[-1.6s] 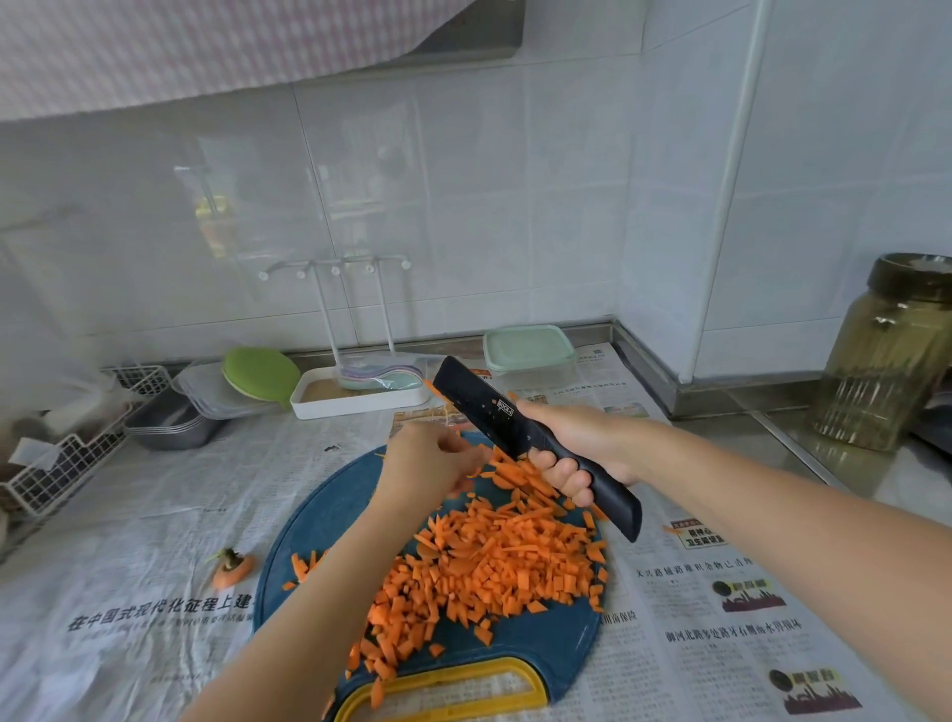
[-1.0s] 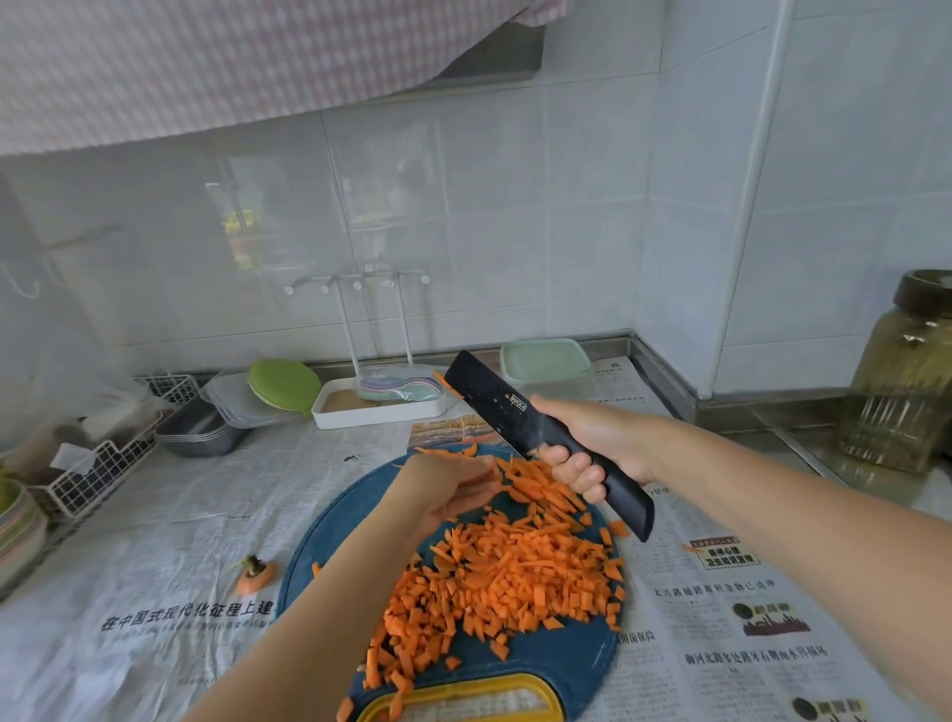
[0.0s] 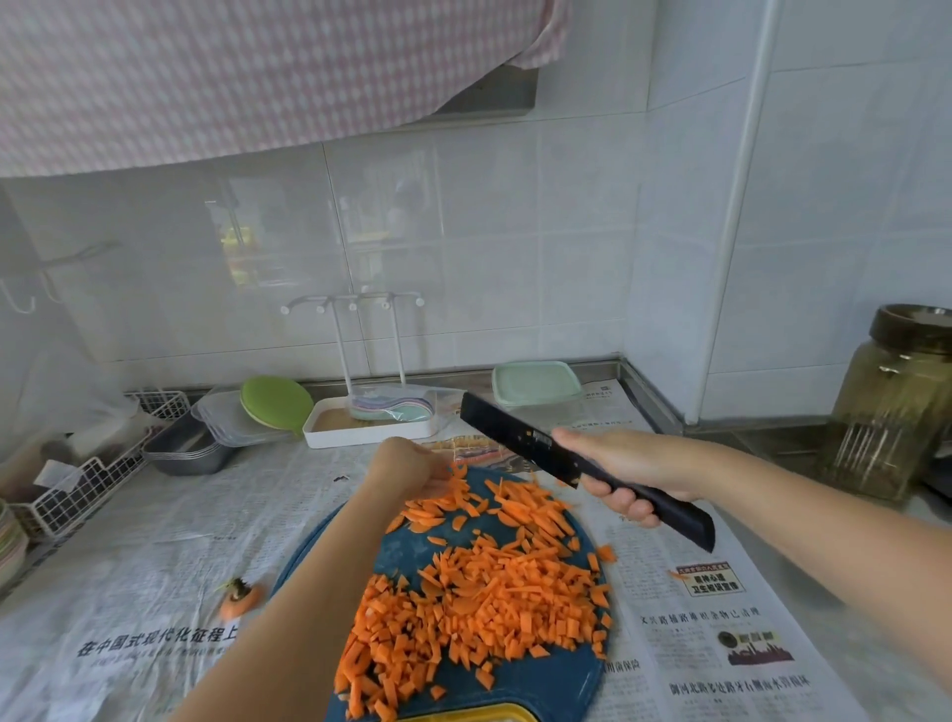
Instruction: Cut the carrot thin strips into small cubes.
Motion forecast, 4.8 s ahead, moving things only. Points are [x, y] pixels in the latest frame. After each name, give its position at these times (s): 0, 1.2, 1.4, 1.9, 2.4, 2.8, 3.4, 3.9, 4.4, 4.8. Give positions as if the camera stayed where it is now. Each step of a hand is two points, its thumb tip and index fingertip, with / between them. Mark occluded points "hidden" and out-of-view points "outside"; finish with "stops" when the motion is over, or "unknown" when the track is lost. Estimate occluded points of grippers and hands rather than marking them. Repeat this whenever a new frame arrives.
black kitchen knife: [577, 466] [519, 494] [560, 474] [661, 462] [632, 470] [548, 472] [508, 488] [507, 463] [471, 436] [442, 439]
left hand: [445, 456]/[440, 471] [469, 469]/[484, 469] [440, 413]/[459, 413] [571, 513]/[582, 496] [516, 483]/[527, 482] [452, 478]/[446, 456] [405, 509]/[382, 488] [408, 523]/[416, 508] [416, 476]/[391, 451] [400, 476]/[386, 487]
right hand: [549, 427]/[603, 483] [520, 502]/[590, 503] [570, 477]/[641, 493] [640, 437]/[706, 495] [618, 445]/[671, 501] [545, 459]/[598, 507] [499, 478]/[547, 517] [500, 460]/[560, 485] [474, 446]/[499, 441] [443, 461]/[463, 440]

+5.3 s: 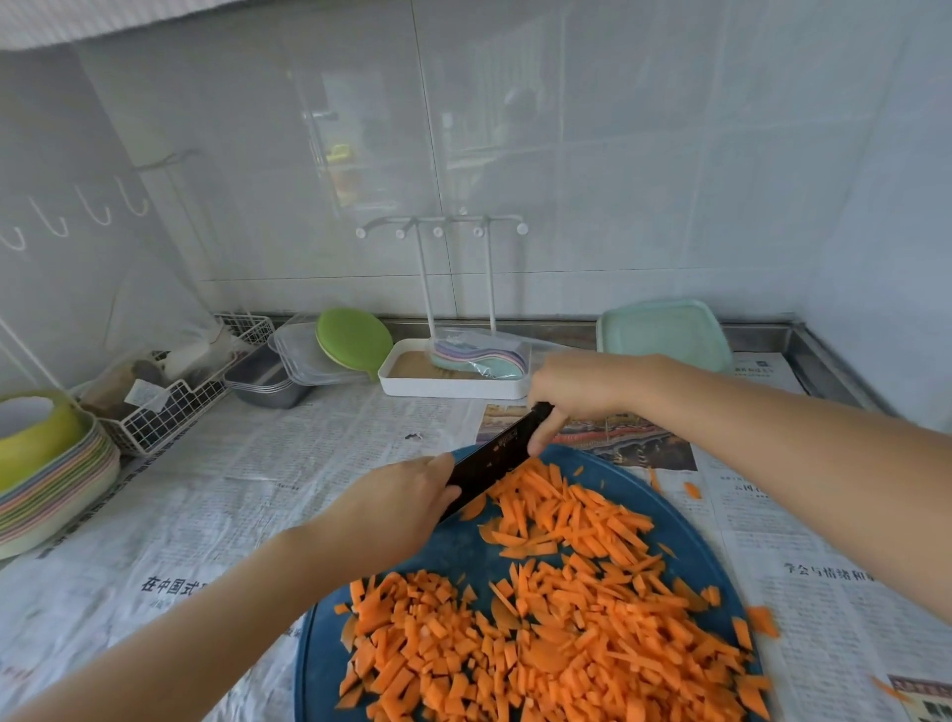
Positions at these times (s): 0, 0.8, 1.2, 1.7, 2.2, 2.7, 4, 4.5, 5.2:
black kitchen knife: [528, 429] [508, 424] [520, 430] [515, 436] [533, 426] [544, 444] [554, 453] [549, 452] [587, 447]
left hand: [464, 476]/[447, 480] [442, 497]/[425, 505] [473, 457]/[459, 462] [470, 465]/[452, 463] [490, 458]/[476, 459] [498, 493]/[487, 487] [507, 494]/[500, 484] [510, 495]/[493, 488] [536, 495]/[532, 486]
right hand: [520, 451]/[560, 423] [496, 432]/[541, 413] [502, 433]/[548, 413] [502, 443]/[542, 423] [521, 433]/[561, 410] [532, 457]/[568, 427] [544, 461]/[581, 435] [539, 464]/[569, 443] [578, 464]/[622, 431]

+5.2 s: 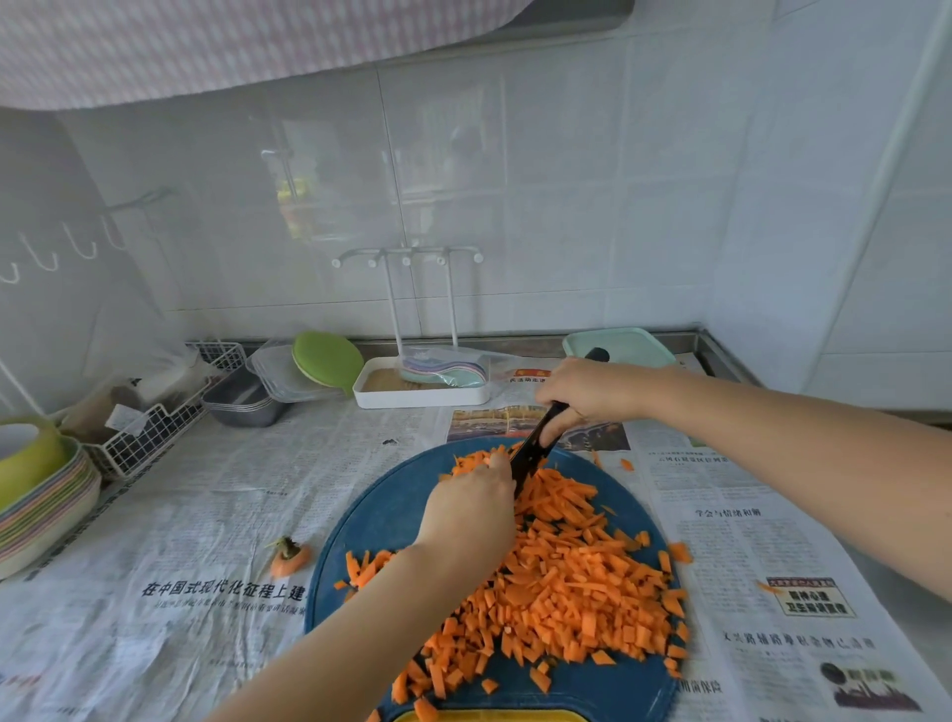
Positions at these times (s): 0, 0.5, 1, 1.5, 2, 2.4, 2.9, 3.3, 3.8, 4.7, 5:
black kitchen knife: [541, 432] [535, 437] [545, 436] [566, 440] [571, 443] [581, 433] [581, 451] [586, 461] [596, 445] [598, 479] [601, 459]
left hand: [503, 472]/[499, 467] [496, 481]/[497, 471] [506, 475]/[502, 471] [517, 466]/[511, 459] [517, 464]/[509, 459] [528, 450]/[517, 448] [529, 469]/[521, 466] [523, 483]/[523, 477] [536, 455]/[523, 455] [541, 491]/[536, 491] [531, 471]/[520, 473]
right hand: [535, 446]/[569, 418] [532, 451]/[557, 423] [539, 445]/[570, 423] [556, 447]/[596, 432] [557, 452]/[591, 444] [572, 436]/[612, 431] [570, 455]/[598, 449] [570, 468]/[610, 449] [580, 448]/[611, 447] [583, 491]/[624, 464] [578, 467]/[629, 458]

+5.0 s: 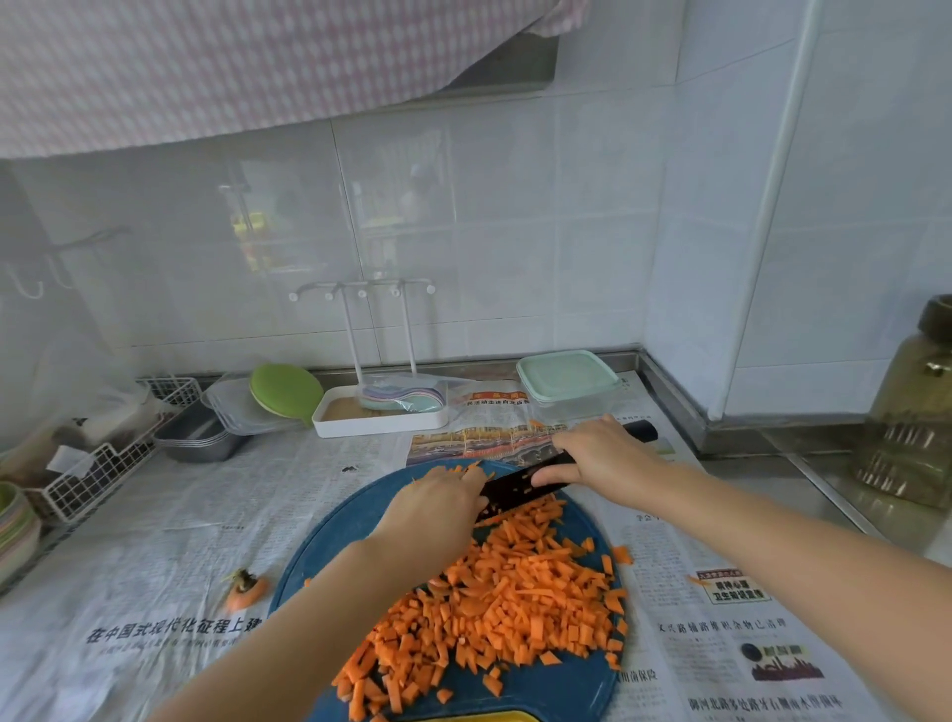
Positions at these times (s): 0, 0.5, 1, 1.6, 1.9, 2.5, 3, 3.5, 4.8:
black kitchen knife: [547, 473] [561, 488] [559, 497] [566, 487] [570, 500] [574, 512] [581, 510] [577, 541] [571, 505]
left hand: [483, 489]/[473, 491] [492, 500]/[481, 501] [490, 510]/[482, 508] [492, 495]/[481, 494] [495, 504]/[484, 504] [499, 515]/[495, 511] [495, 497]/[485, 496] [495, 520]/[490, 509] [474, 532]/[463, 458]
right hand: [527, 482]/[573, 471] [539, 490]/[585, 478] [536, 501]/[587, 488] [538, 487]/[586, 479] [542, 500]/[591, 492] [541, 514]/[585, 493] [554, 499]/[619, 516] [549, 529]/[608, 540] [559, 493]/[573, 537]

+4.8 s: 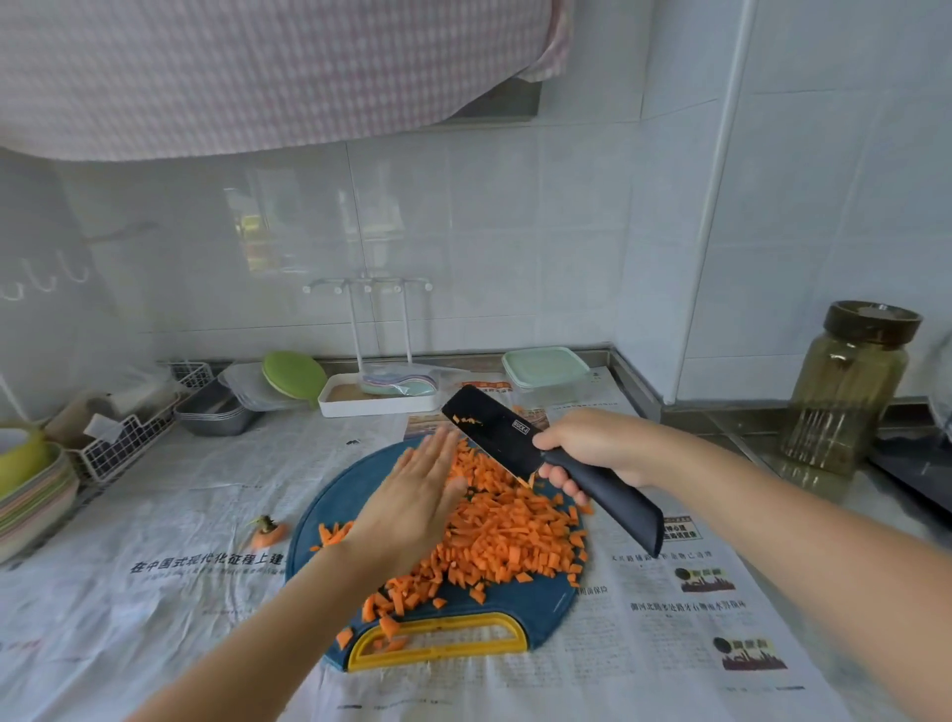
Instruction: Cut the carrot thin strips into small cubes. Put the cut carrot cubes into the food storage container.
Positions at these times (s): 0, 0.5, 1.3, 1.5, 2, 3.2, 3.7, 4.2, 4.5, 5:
black kitchen knife: [543, 459] [547, 448] [538, 433] [550, 413] [491, 426] [618, 451] [617, 437] stops
clear plastic food container: [547, 386] [547, 386] [547, 386] [547, 386] [547, 386] [547, 386] [538, 365] [534, 322] [492, 302] [448, 304]
mint green square lid: [546, 366] [546, 366] [546, 366] [546, 366] [546, 366] [546, 366] [539, 360] [540, 322] [509, 313] [468, 302]
left hand: [464, 475]/[456, 420] [530, 464]/[529, 409] [400, 463]/[396, 427] [464, 452]/[427, 417] [485, 442]/[489, 440] [411, 470]/[412, 470] [489, 369]/[490, 373] [514, 310]/[514, 334] [493, 287]/[523, 332] [463, 294]/[482, 343]
right hand: [532, 445]/[542, 476] [540, 448]/[517, 434] [578, 453]/[597, 440] [537, 410]/[547, 433] [482, 417]/[492, 442] [627, 462]/[633, 467] [557, 347]/[577, 360] [552, 341]/[554, 347] [497, 325]/[508, 334] [455, 327]/[450, 326]

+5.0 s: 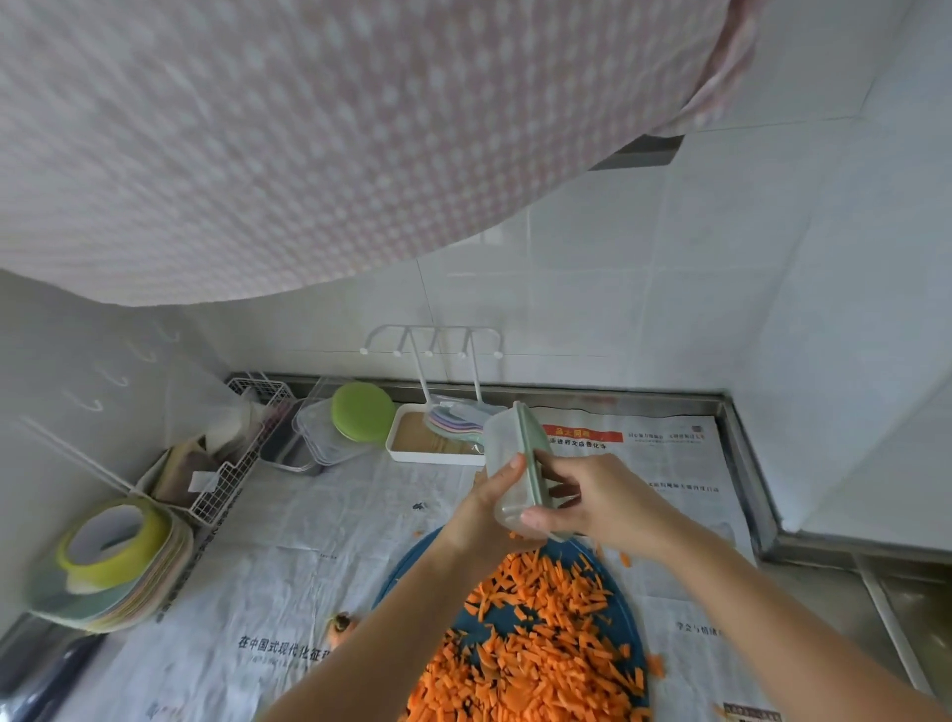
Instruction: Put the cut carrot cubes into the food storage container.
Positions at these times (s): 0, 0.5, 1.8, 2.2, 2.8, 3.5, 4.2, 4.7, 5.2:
round blue cutting board with yellow handle: [509, 648] [509, 648] [509, 648] [502, 671] [511, 674] [354, 581] [248, 621] [245, 613] [239, 628]
pile of chopped carrot pieces: [533, 648] [533, 648] [533, 648] [533, 648] [520, 664] [362, 565] [236, 601] [239, 596] [232, 608]
clear plastic food container: [510, 470] [447, 470] [358, 515] stops
mint green square lid: [535, 462] [572, 431] [620, 452] stops
left hand: [529, 460]/[554, 468] [400, 461]/[463, 460] [328, 527]/[324, 558] [358, 653]/[352, 678] [367, 632]/[391, 680] [174, 588]/[216, 626] [48, 691]/[107, 706] [62, 687]/[120, 704] [33, 710]/outside
right hand: [515, 517]/[514, 462] [617, 421]/[602, 426] [486, 581]/[467, 548] [606, 591]/[611, 626] [624, 578]/[632, 604] [396, 666]/[424, 489] [263, 602]/[270, 567] [331, 533]/[329, 515] [360, 498]/[361, 488]

